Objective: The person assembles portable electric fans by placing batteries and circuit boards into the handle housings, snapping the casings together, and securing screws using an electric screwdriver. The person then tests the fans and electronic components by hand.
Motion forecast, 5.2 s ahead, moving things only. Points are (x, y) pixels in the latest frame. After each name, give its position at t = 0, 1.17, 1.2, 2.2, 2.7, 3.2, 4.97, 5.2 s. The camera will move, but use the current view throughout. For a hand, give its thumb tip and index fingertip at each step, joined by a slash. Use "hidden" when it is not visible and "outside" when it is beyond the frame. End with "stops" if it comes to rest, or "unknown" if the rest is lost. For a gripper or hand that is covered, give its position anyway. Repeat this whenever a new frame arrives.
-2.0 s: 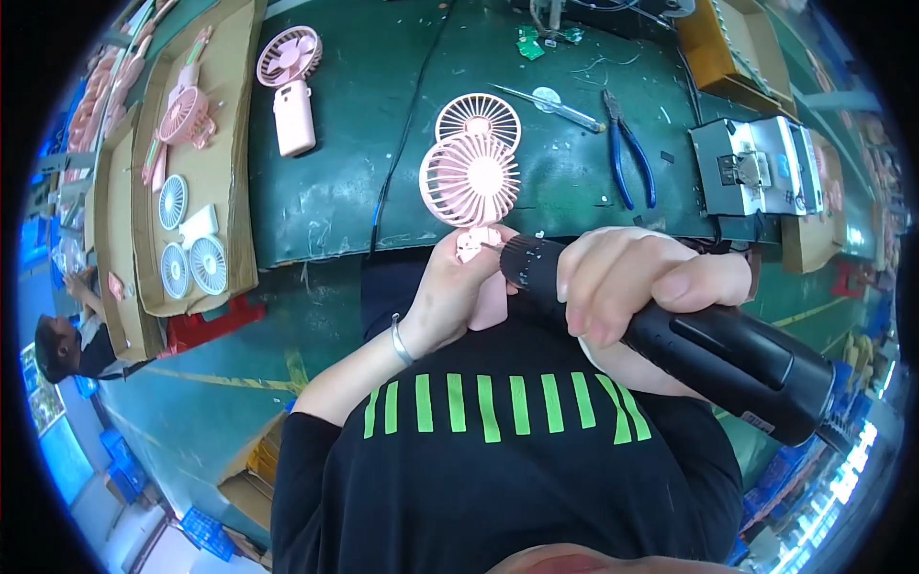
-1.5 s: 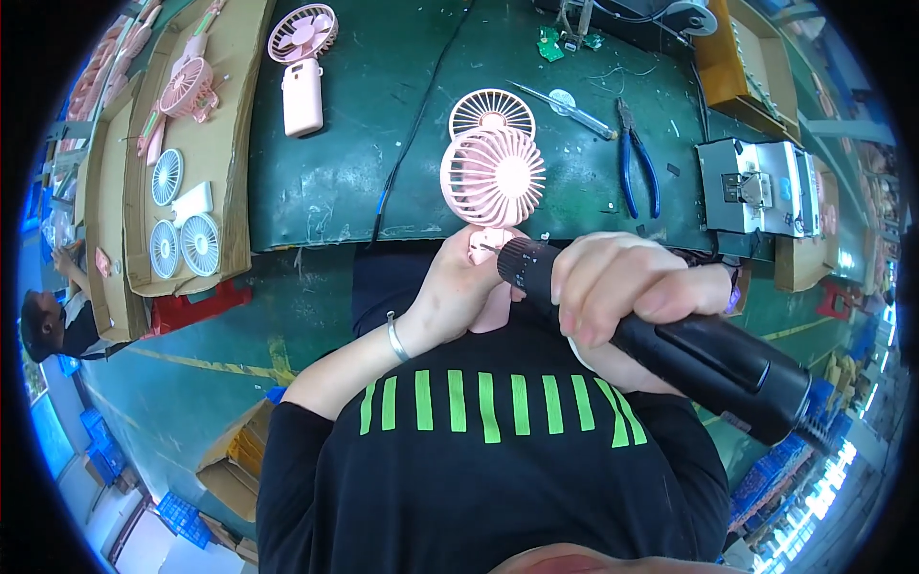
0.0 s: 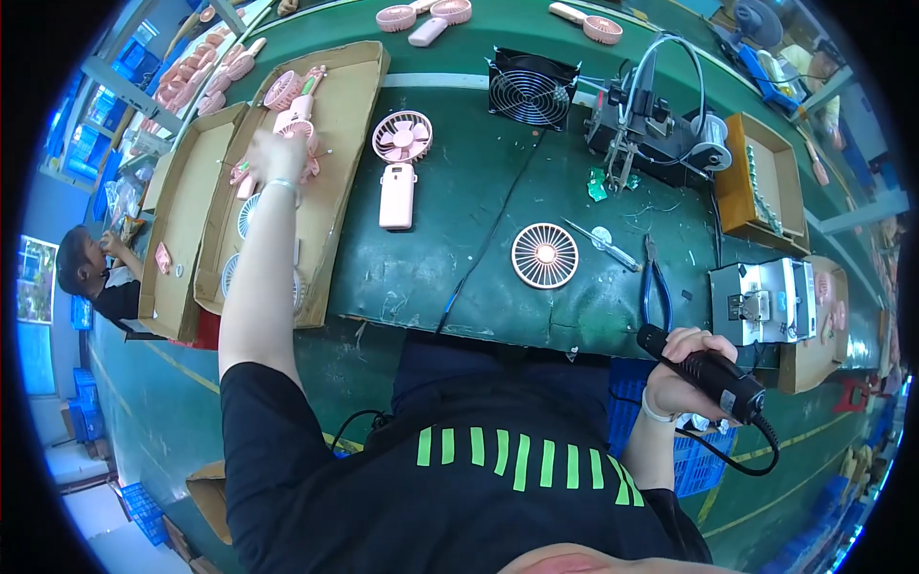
black electric screwdriver: (704, 373) (706, 347) (707, 346) (705, 353) (710, 343) stops
pink handheld fan: (294, 146) (458, 230) (462, 232) (502, 246) (516, 285) (516, 319) (517, 284) (507, 289)
left hand: (296, 131)/(265, 137) (475, 273)/(476, 241) (478, 279)/(482, 245) (516, 281)/(515, 251) (526, 332)/(541, 292) (526, 377)/(560, 327) (513, 341)/(534, 284) (504, 349)/(535, 291)
right hand: (733, 426)/(711, 333) (746, 398)/(710, 308) (746, 398)/(710, 307) (742, 406)/(706, 310) (748, 395)/(707, 306) (748, 404)/(711, 309) (749, 401)/(706, 303) (746, 407)/(704, 304)

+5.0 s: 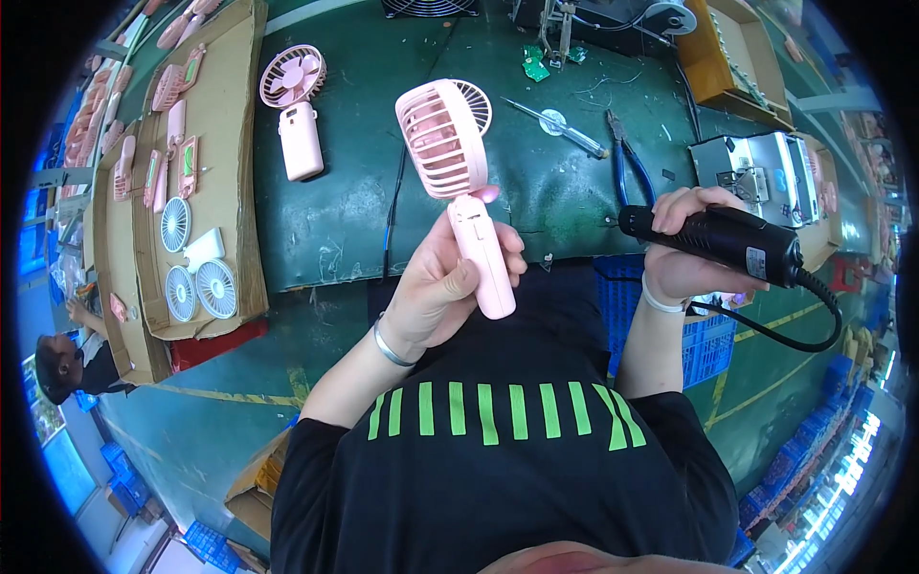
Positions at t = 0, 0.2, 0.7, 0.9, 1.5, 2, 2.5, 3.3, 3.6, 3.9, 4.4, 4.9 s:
pink handheld fan: (459, 195) (451, 204) (449, 200) (449, 205) (448, 195) (457, 191) (461, 202) (459, 206) (450, 210) (465, 211) (491, 210) (488, 205)
left hand: (469, 267)/(487, 190) (460, 279)/(490, 198) (475, 266)/(480, 188) (466, 270)/(475, 196) (494, 274)/(477, 204) (460, 239)/(489, 196) (453, 255)/(496, 209) (467, 270)/(496, 196) (496, 310)/(484, 191) (479, 291)/(497, 229) (501, 251)/(502, 219) (506, 255)/(506, 207)
right hand: (769, 309)/(706, 189) (766, 316)/(704, 190) (761, 304)/(695, 175) (748, 284)/(677, 165) (746, 302)/(681, 180) (752, 305)/(691, 185) (748, 312)/(692, 190) (739, 292)/(670, 182) (747, 301)/(678, 182) (745, 310)/(680, 184) (746, 308)/(682, 188) (743, 313)/(686, 191)

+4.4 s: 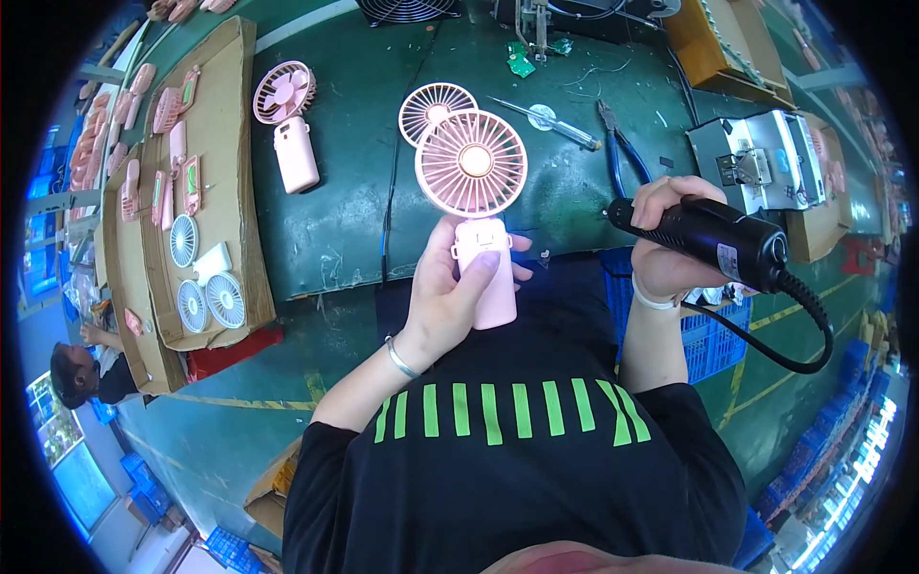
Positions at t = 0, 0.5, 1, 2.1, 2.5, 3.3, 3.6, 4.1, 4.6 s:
black electric screwdriver: (699, 237) (697, 236) (699, 239) (704, 245) (711, 229) (690, 210) (685, 206) (744, 349) (692, 316)
pink handheld fan: (477, 212) (472, 207) (464, 201) (231, 9) outside stops
pink handheld fan with green battery: (129, 189) (129, 189) (129, 189) (129, 189) (129, 189) (119, 160) (248, 170) (488, 211) (497, 221)
left hand: (493, 252)/(493, 219) (497, 255)/(497, 207) (488, 252)/(489, 202) (280, 12)/(262, 7) (145, 143)/(144, 145) (141, 166)/(142, 151) (251, 228)/(280, 165) (525, 245)/(533, 230) (534, 251)/(537, 235)
right hand: (748, 299)/(675, 176) (745, 305)/(679, 179) (745, 305)/(680, 184) (750, 276)/(687, 191) (758, 253)/(693, 179) (736, 256)/(665, 165) (736, 242)/(652, 157) (778, 403)/(756, 304) (743, 386)/(679, 283)

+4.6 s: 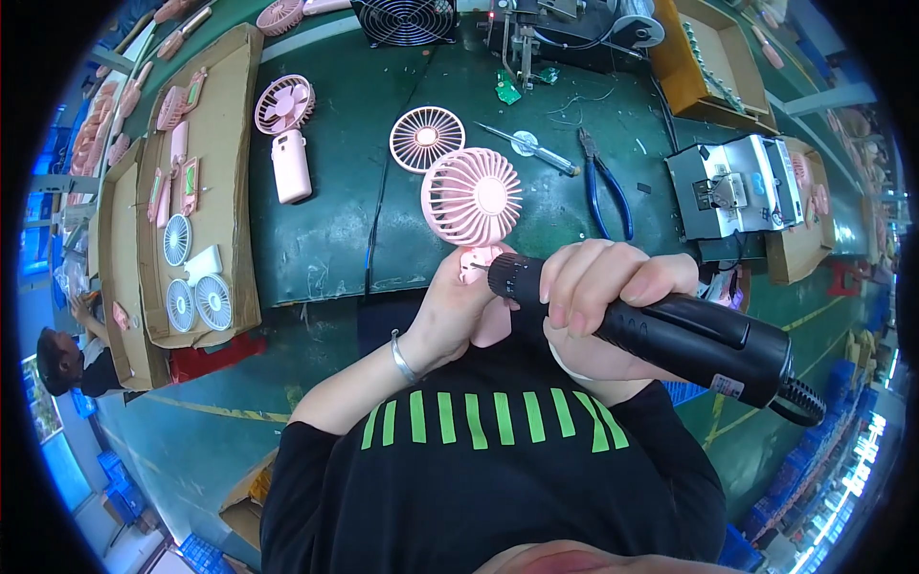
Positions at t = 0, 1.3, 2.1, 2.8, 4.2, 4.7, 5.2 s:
black electric screwdriver: (646, 320) (671, 333) (717, 264) (634, 176) stops
pink handheld fan with green battery: (477, 240) (470, 249) (459, 248) (452, 226) (441, 238) (449, 246) (440, 229)
pink handle cover: hidden hidden hidden (503, 259) hidden (529, 180) (537, 184)
left hand: (511, 269)/(515, 255) (511, 285)/(512, 270) (495, 280)/(512, 245) (457, 236)/(465, 202) (459, 245)/(462, 230) (453, 248)/(470, 222) (455, 247)/(487, 229)
right hand: (708, 393)/(640, 295) (732, 407)/(684, 294) (754, 359)/(741, 210) (573, 216)/(565, 210) (467, 271)/(484, 250) (502, 221)/(524, 181) (510, 203)/(507, 171)

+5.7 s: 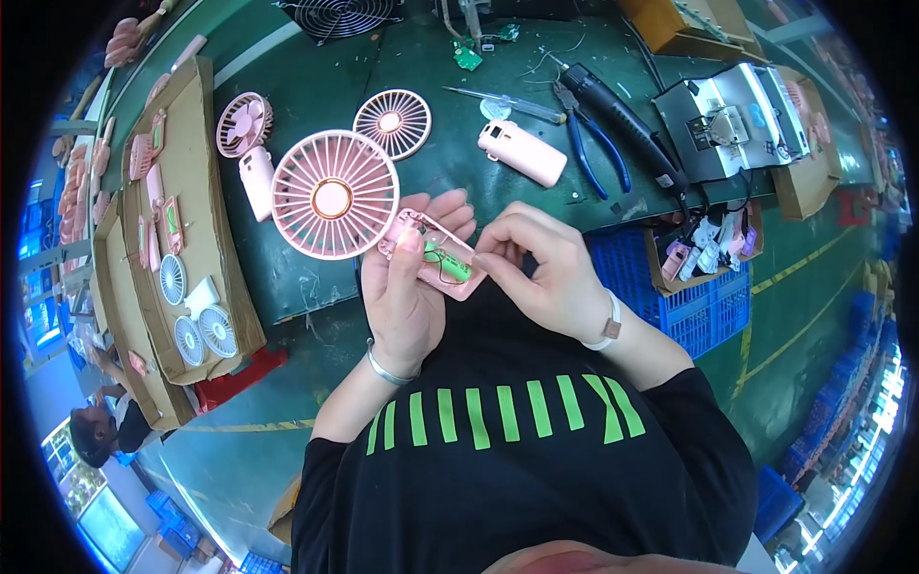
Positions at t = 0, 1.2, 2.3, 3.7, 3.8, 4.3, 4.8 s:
pink handheld fan with green battery: (376, 218) (389, 215) (381, 212) (357, 239) (350, 247) (353, 228) (338, 237)
left hand: (407, 232)/(421, 194) (424, 236)/(435, 204) (411, 232)/(420, 202) (411, 263)/(424, 224) (402, 265)/(413, 226) (348, 243)/(370, 203) (381, 258)/(392, 209)
right hand: (486, 259)/(489, 251) (492, 265)/(485, 258) (481, 258)/(476, 257) (470, 269)/(467, 265) (464, 266)/(464, 262) (501, 217)/(506, 232) (460, 264)/(455, 266)

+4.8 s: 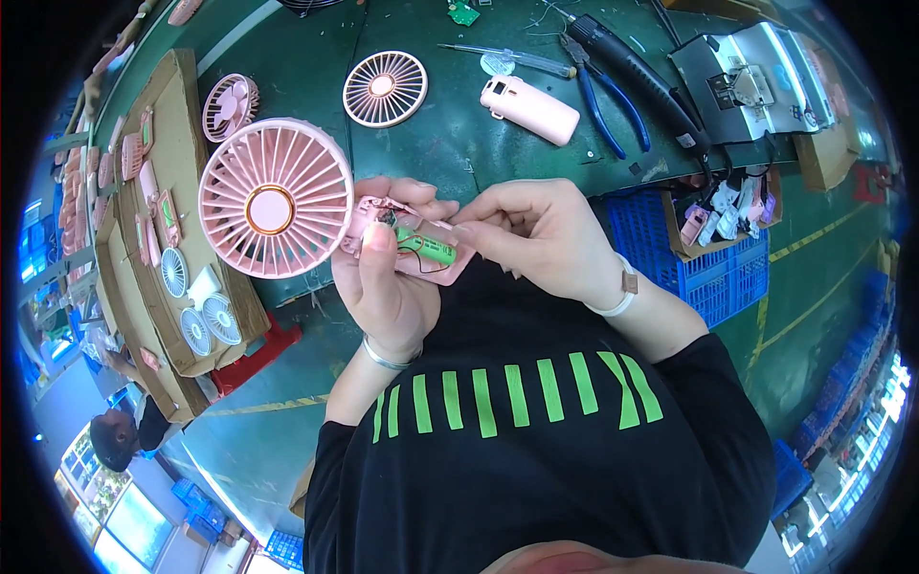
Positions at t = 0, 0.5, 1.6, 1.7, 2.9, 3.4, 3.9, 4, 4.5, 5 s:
pink handheld fan with green battery: (327, 215) (332, 211) (345, 206) (345, 206) (333, 192) (341, 182) (341, 183) (342, 182) (340, 177) (343, 173)
thin clear-handled screwdriver: (510, 57) (510, 57) (510, 57) (510, 57) (562, 64) (492, 219) (491, 213) (490, 215) (483, 214) (498, 187)
left hand: (374, 235)/(384, 180) (373, 234)/(394, 189) (372, 224)/(380, 177) (372, 224)/(380, 177) (349, 193)/(365, 165) (346, 179)/(364, 159) (347, 178)/(365, 158) (346, 177)/(365, 158) (352, 173)/(368, 154) (354, 169)/(370, 150)
right hand: (465, 234)/(460, 236) (469, 240)/(468, 251) (487, 225)/(480, 213) (484, 230)/(477, 218) (583, 97)/(591, 79) (513, 236)/(495, 207) (517, 236)/(497, 211) (518, 236)/(498, 211) (511, 237)/(486, 213) (523, 212)/(509, 184)

